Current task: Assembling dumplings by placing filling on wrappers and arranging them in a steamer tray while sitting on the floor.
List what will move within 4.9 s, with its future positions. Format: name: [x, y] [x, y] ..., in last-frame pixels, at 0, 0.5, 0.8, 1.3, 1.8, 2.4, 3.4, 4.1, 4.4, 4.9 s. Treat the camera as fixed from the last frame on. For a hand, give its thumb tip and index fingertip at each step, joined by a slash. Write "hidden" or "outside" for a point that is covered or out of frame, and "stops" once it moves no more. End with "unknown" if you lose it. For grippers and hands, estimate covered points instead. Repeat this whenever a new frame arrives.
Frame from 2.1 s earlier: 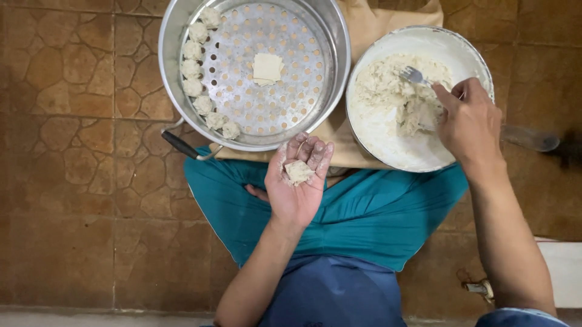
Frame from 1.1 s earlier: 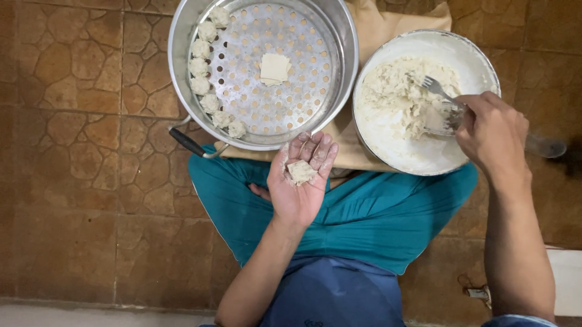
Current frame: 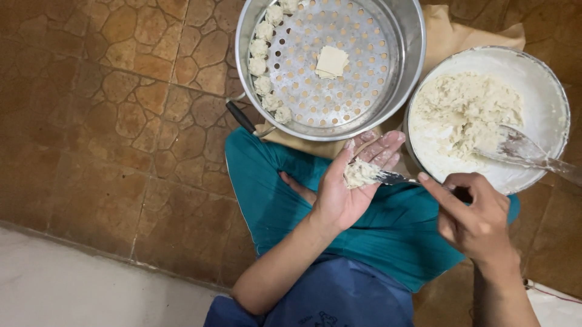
metal fork with dark handle: [414, 182] [413, 182] [407, 181] [419, 182] [422, 174] [421, 180] [417, 203] [415, 206] [437, 203] [446, 207]
dumpling wrapper with filling: [359, 174] [359, 174] [358, 178] [357, 175] [357, 178] [357, 175] [353, 181] [353, 182] [348, 178] [349, 177]
left hand: [353, 146]/[381, 133] [347, 142]/[387, 135] [349, 147]/[377, 137] [346, 145]/[372, 136] [346, 148]/[379, 135] [343, 148]/[377, 137] [345, 146]/[364, 135] [348, 148]/[365, 134] [337, 145]/[365, 133] [334, 144]/[364, 139]
right hand: [465, 193]/[425, 177] [454, 191]/[424, 180] [450, 190]/[419, 179] [474, 189]/[434, 178] [483, 187]/[432, 170] [471, 183]/[435, 176] [476, 215]/[433, 201] [469, 220]/[430, 205] [502, 214]/[453, 198] [495, 210]/[463, 199]

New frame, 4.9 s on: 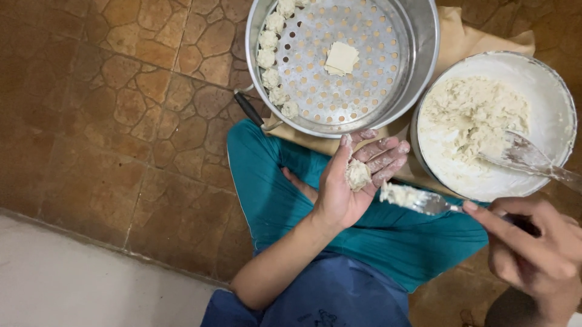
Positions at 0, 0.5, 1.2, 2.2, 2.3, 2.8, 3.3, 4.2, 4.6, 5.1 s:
metal fork with dark handle: [455, 208] [419, 203] [441, 206] [429, 187] [429, 186] [437, 192] [437, 191] [427, 197] [432, 199] [491, 160]
left hand: [345, 140]/[375, 136] [343, 139]/[376, 136] [358, 147]/[375, 129] [355, 144]/[364, 117] [357, 146]/[365, 116] [356, 144]/[378, 136] [344, 142]/[377, 132] [339, 139]/[370, 133] [328, 139]/[371, 130] [333, 136]/[362, 127]
right hand: [505, 213]/[473, 201] [476, 215]/[432, 203] [497, 208]/[459, 203] [490, 202]/[447, 187] [484, 196]/[446, 186] [492, 203]/[456, 194] [496, 206]/[454, 189] [483, 210]/[446, 197] [490, 211]/[449, 199] [525, 182]/[509, 172]

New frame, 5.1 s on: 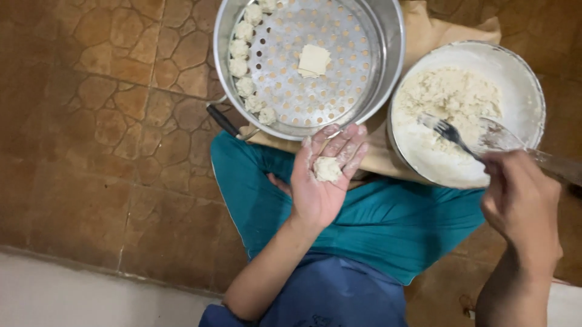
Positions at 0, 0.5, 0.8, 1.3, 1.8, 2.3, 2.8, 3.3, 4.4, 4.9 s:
metal fork with dark handle: [466, 149] [461, 133] [447, 129] [446, 125] [453, 130] [400, 179] [394, 172] [408, 172] [398, 189] [405, 171]
dumpling wrapper with filling: [327, 169] [331, 170] [334, 169] [335, 166] [333, 164] [344, 167] [345, 171] [343, 173] [338, 172] [337, 172]
left hand: [307, 140]/[336, 128] [315, 144]/[339, 133] [318, 141]/[343, 133] [320, 139]/[345, 131] [318, 139]/[341, 130] [326, 139]/[355, 132] [328, 143]/[356, 134] [328, 142]/[354, 135] [323, 141]/[354, 135] [323, 143]/[354, 139]
right hand: [500, 168]/[484, 159] [479, 147]/[474, 147] [465, 146]/[458, 145] [462, 134]/[454, 126] [477, 137]/[463, 134] [434, 182]/[408, 178] [433, 176]/[401, 169] [454, 174]/[421, 170] [444, 187]/[412, 183] [458, 167]/[418, 165]

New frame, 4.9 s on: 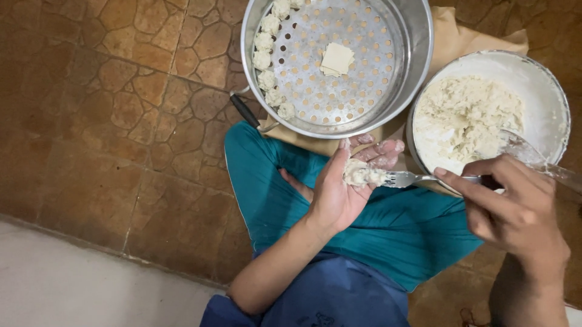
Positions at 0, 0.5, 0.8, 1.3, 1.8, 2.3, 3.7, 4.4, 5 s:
metal fork with dark handle: [427, 177] [445, 184] [426, 191] [441, 181] [452, 186] [433, 176] [444, 184] [423, 185] [432, 184]
left hand: [345, 143]/[378, 141] [348, 141]/[377, 136] [343, 140]/[373, 135] [345, 141]/[378, 138] [342, 141]/[373, 138] [340, 142]/[376, 142] [348, 142]/[369, 137] [349, 147]/[376, 131] [331, 149]/[367, 129]
right hand: [483, 177]/[442, 173] [499, 180]/[462, 177] [479, 190]/[442, 185] [496, 185]/[458, 176] [505, 190]/[473, 178] [487, 179]/[448, 175] [502, 185]/[463, 183] [478, 190]/[439, 185] [478, 188]/[450, 183]

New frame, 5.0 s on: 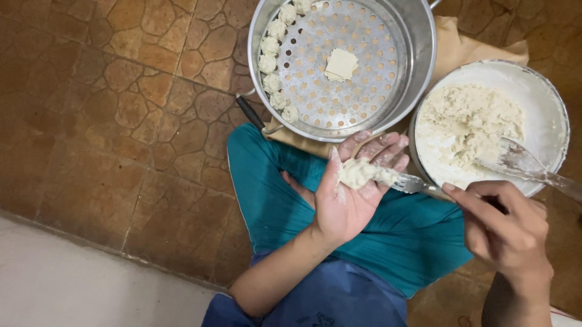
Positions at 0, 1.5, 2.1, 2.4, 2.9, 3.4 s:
metal fork with dark handle: [434, 189] [443, 204] [428, 194] [439, 202] [433, 207] [422, 206]
left hand: [335, 152]/[370, 134] [339, 158]/[362, 144] [345, 153]/[369, 141] [344, 156]/[366, 144] [340, 155]/[364, 146] [342, 160]/[370, 139]
right hand: [479, 194]/[451, 188] [490, 215]/[460, 206] [485, 203]/[447, 196] [490, 212]/[455, 204] [494, 221]/[451, 208] [477, 221]/[438, 207]

